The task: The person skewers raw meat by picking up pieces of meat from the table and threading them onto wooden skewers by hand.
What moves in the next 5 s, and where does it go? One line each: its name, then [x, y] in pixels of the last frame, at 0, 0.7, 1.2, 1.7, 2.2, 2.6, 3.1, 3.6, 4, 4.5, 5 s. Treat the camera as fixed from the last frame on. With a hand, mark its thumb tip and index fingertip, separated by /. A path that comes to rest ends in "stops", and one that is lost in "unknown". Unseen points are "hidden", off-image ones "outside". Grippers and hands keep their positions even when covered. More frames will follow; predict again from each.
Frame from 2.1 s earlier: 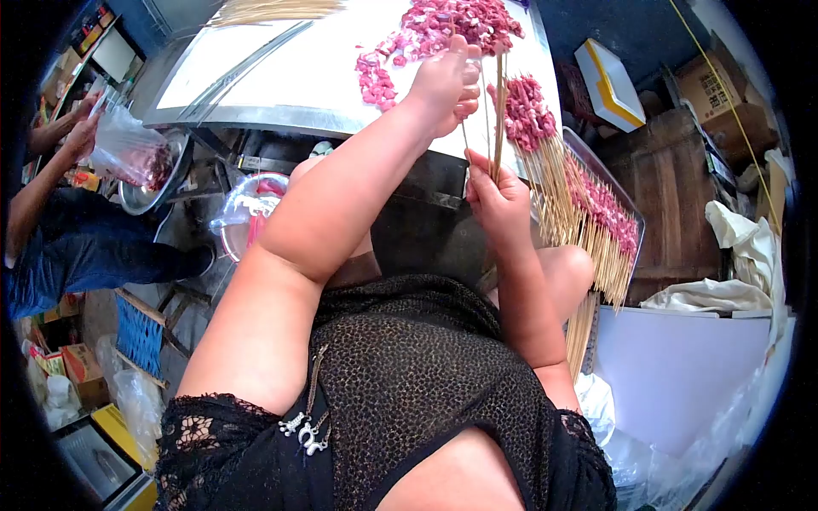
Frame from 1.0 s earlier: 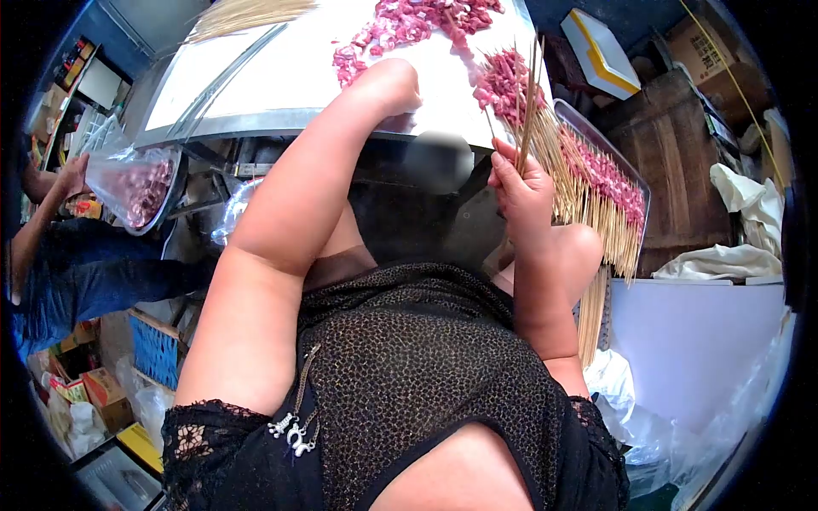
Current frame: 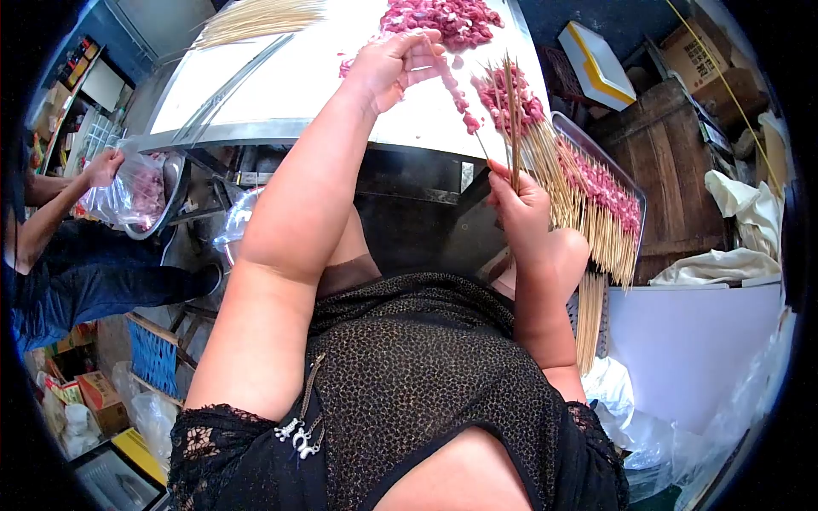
bunch of bare wooden skewers: [515, 143] [512, 141] [509, 141] [511, 139] [491, 140] [623, 92] [589, 88] [517, 106] [483, 124] [486, 124] [490, 125]
wooden meat skewer: [463, 105] [462, 107] [456, 104] [466, 99] [450, 103] [591, 63] hidden hidden hidden hidden hidden
wooden meat skewer: hidden hidden hidden hidden hidden hidden hidden hidden [460, 110] [442, 97] [448, 97]
piece of raw red meat: hidden hidden hidden hidden hidden hidden [429, 33] [458, 43] [423, 50] [413, 41] [424, 47]
left hand: [415, 35]/[438, 36] [423, 35]/[443, 36] [425, 32]/[448, 34] [454, 46]/[472, 59] [445, 45]/[465, 57] [370, 5]/[388, 10] [425, 29]/[428, 29] [456, 47]/[455, 47] [420, 53]/[431, 51] [414, 41]/[424, 46] [422, 46]/[435, 51]
right hand: [495, 178]/[490, 166] [488, 176]/[484, 163] [483, 170]/[470, 160] [486, 164]/[474, 152] [468, 164]/[458, 153] [594, 124]/[593, 109] [588, 122]/[587, 118] [508, 129]/[493, 141] [475, 146]/[464, 151] [471, 151]/[466, 139] [478, 148]/[472, 139]

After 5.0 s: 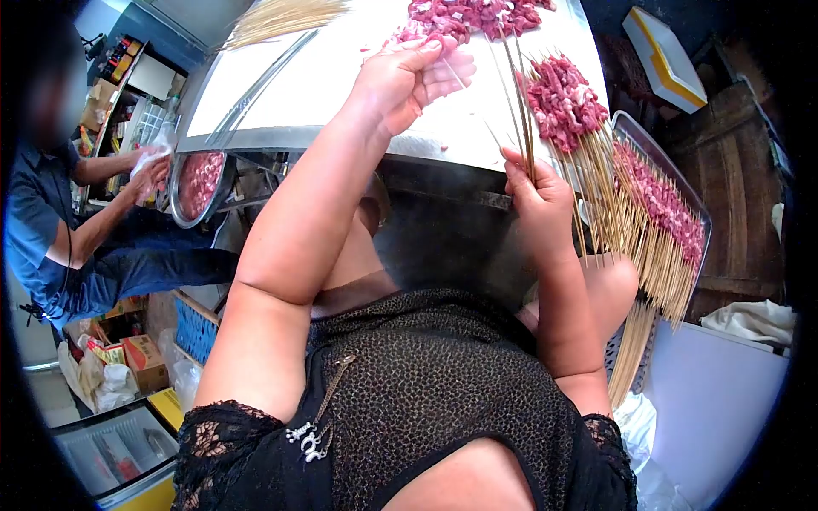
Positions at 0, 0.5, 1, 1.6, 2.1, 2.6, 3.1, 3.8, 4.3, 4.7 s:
wooden meat skewer: [474, 102] [479, 113] [496, 106] [488, 102] [475, 107] [480, 108] [482, 109] [479, 104] [475, 104] [483, 101]
piece of raw red meat: [437, 42] [453, 59] [493, 98] [486, 98] [475, 107] [478, 107] [478, 102] [478, 103] [473, 102] [481, 95]
piece of raw fatty meat: hidden hidden hidden [403, 57] [437, 45] [443, 44] [457, 49] [442, 38] [445, 42] [467, 53]
left hand: [432, 42]/[453, 45] [453, 62]/[470, 66] [489, 107]/[503, 112] [398, 55]/[402, 53] [437, 45]/[454, 51] [444, 45]/[459, 48] [454, 50]/[468, 50] [437, 39]/[456, 40] [441, 43]/[460, 47] [467, 54]/[482, 56]
right hand: [510, 168]/[504, 154] [504, 169]/[496, 158] [513, 163]/[508, 149] [513, 164]/[505, 150] [505, 167]/[496, 155] [510, 168]/[502, 157] [506, 166]/[499, 153] [505, 167]/[498, 153] [501, 161]/[495, 149] [502, 155]/[487, 144]

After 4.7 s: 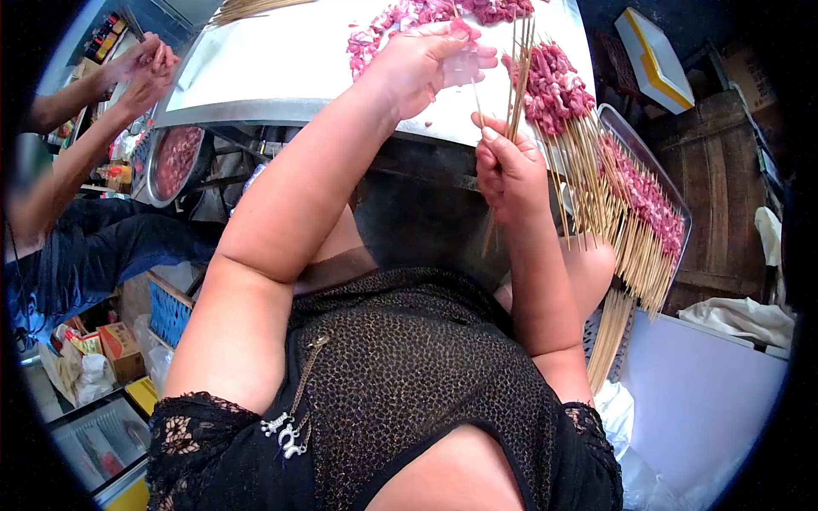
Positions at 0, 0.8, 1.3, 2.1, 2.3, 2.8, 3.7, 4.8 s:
bunch of bare wooden skewers: [516, 109] [515, 109] [531, 107] [515, 108] [519, 109] [511, 111] [489, 114] [486, 108]
wooden meat skewer: [473, 77] [465, 67] [483, 64] [461, 69] [468, 69] [461, 73] [434, 79] [438, 78]
piece of raw red meat: [472, 72] [481, 77] [487, 81] [467, 85] [473, 84] [465, 89] [448, 100] [452, 95]
piece of raw fatty meat: [460, 29] [472, 37] [480, 43] [457, 49] [463, 49] [452, 53] [427, 68] [429, 64]
piece of raw pink meat: hidden hidden hidden [358, 63] [357, 68] [364, 17] [394, 11] [396, 10]
left hand: [460, 30]/[475, 34] [471, 45]/[480, 46] [408, 32]/[408, 23] [342, 69]/[355, 63] [348, 82]/[355, 75] [358, 19]/[371, 23] [386, 10]/[394, 6] [388, 12]/[407, 16]
right hand: [489, 131]/[474, 120] [483, 149]/[473, 133] [499, 139]/[490, 123] [486, 144]/[476, 128] [491, 145]/[480, 128] [485, 145]/[473, 130] [476, 152]/[468, 139] [480, 144]/[477, 129]

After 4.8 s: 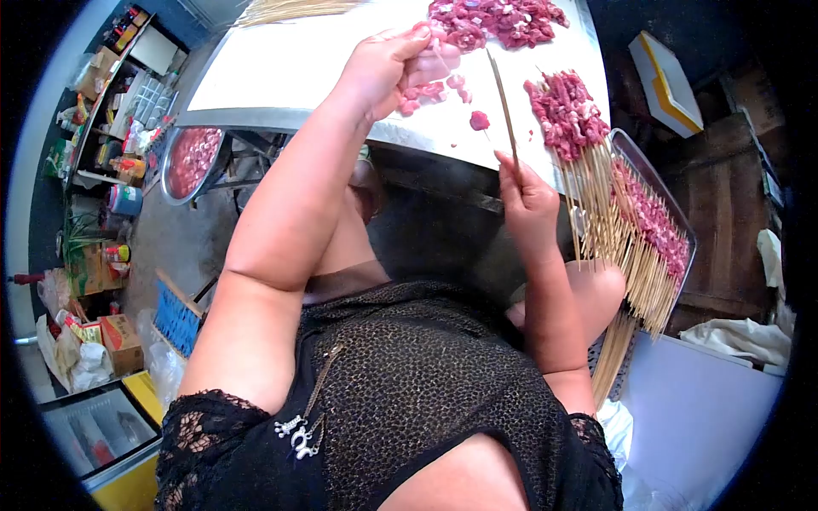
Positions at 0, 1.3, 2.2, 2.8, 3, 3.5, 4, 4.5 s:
bunch of bare wooden skewers: [510, 134] [503, 159] [556, 136] [496, 133] [484, 135] [507, 142] [509, 140] [479, 144]
wooden meat skewer: [467, 102] [457, 104] [519, 80] [434, 93] [425, 99] [450, 90] [453, 91] [416, 102]
piece of raw red meat: [479, 120] hidden [520, 85] [442, 104] [431, 108] [455, 99] [457, 101] [425, 113]
piece of raw fatty meat: [459, 88] hidden hidden [425, 84] [430, 82] [444, 76] [445, 77] hidden
piece of raw pink meat: [432, 33] [447, 39] [518, 47] [408, 59] [414, 57] [430, 51] [431, 53] hidden
piece of raw pale meat: hidden hidden [411, 98] [377, 49] [359, 45] [374, 61] hidden hidden
piece of raw pink meat: hidden hidden hidden hidden hidden hidden [376, 67] [359, 49]
left hand: [425, 35]/[441, 40] [441, 33]/[462, 46] [413, 104]/[409, 98] [363, 42]/[380, 47] [359, 41]/[372, 46] [365, 78]/[382, 61] [377, 86]/[381, 84] [343, 40]/[363, 42]
right hand: [503, 168]/[501, 154] [482, 178]/[466, 164] [526, 164]/[513, 157] [480, 169]/[469, 157] [467, 172]/[459, 159] [482, 171]/[476, 158] [483, 173]/[478, 158] [462, 179]/[455, 164]

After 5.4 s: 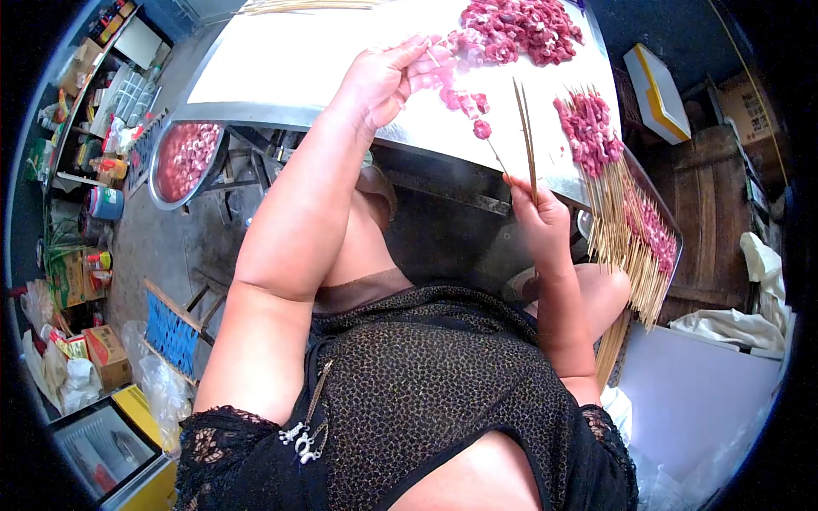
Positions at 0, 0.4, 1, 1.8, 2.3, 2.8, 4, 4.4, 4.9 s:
bunch of bare wooden skewers: [530, 160] [526, 150] [531, 158] [563, 166] [577, 194] [587, 181] [589, 190] [684, 178] [653, 244]
wooden meat skewer: [474, 118] [469, 111] [483, 104] [520, 113] [551, 121] [553, 121] [559, 128] [664, 119] hidden
piece of raw red meat: [482, 129] [475, 126] [484, 117] [519, 126] [547, 128] [550, 129] [559, 135] [664, 122] hidden
piece of raw pink meat: [426, 47] [435, 46] [466, 45] [500, 43] [543, 54] [540, 55] [553, 70] [659, 70] hidden
left hand: [419, 38]/[438, 39] [430, 36]/[452, 42] [465, 42]/[482, 48] [491, 44]/[513, 49] [534, 46]/[553, 57] [534, 52]/[551, 64] [551, 54]/[575, 79] [492, 2]/[497, 8] [433, 66]/[424, 66]
right hand: [515, 191]/[508, 178] [504, 189]/[493, 178] [510, 183]/[494, 176] [538, 194]/[530, 181] [560, 205]/[544, 191] [559, 205]/[553, 187] [560, 205]/[553, 187] [654, 210]/[659, 187] [605, 260]/[588, 245]

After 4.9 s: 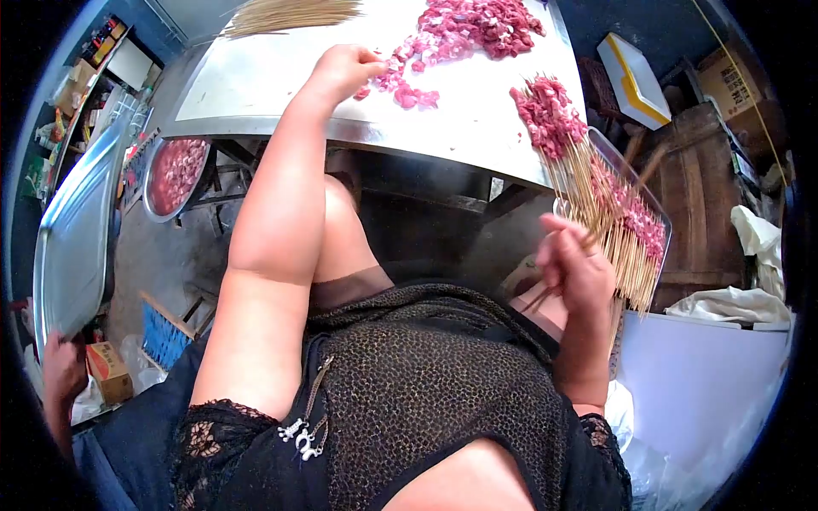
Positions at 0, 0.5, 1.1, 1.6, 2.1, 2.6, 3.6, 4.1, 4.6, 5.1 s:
bunch of bare wooden skewers: [613, 211] [539, 137] [528, 145] [532, 154] [529, 154] [528, 150] [522, 144] [519, 141] [529, 151] [527, 149]
wooden meat skewer: hidden hidden [500, 122] [493, 119] [480, 120] [484, 118] [477, 119] [474, 119] [489, 120] [487, 123]
piece of raw red meat: [382, 68] [418, 62] [447, 42] [451, 40] [449, 45] [458, 53] [473, 104] [480, 130] [495, 131] [492, 133]
piece of raw fatty meat: hidden hidden hidden hidden hidden hidden hidden [424, 64] [451, 63] [465, 69]
left hand: [383, 69]/[377, 70] [417, 69]/[417, 68] [439, 39]/[455, 46] [444, 38]/[455, 40] [448, 45]/[456, 47] [455, 52]/[464, 54] [445, 88]/[441, 86] [420, 64]/[423, 67] [444, 57]/[455, 70] [464, 76]/[470, 79]
right hand: [563, 232]/[544, 219] [531, 186]/[507, 191] [523, 182]/[511, 184] [514, 190]/[507, 183] [505, 190]/[501, 186] [510, 182]/[505, 173] unknown

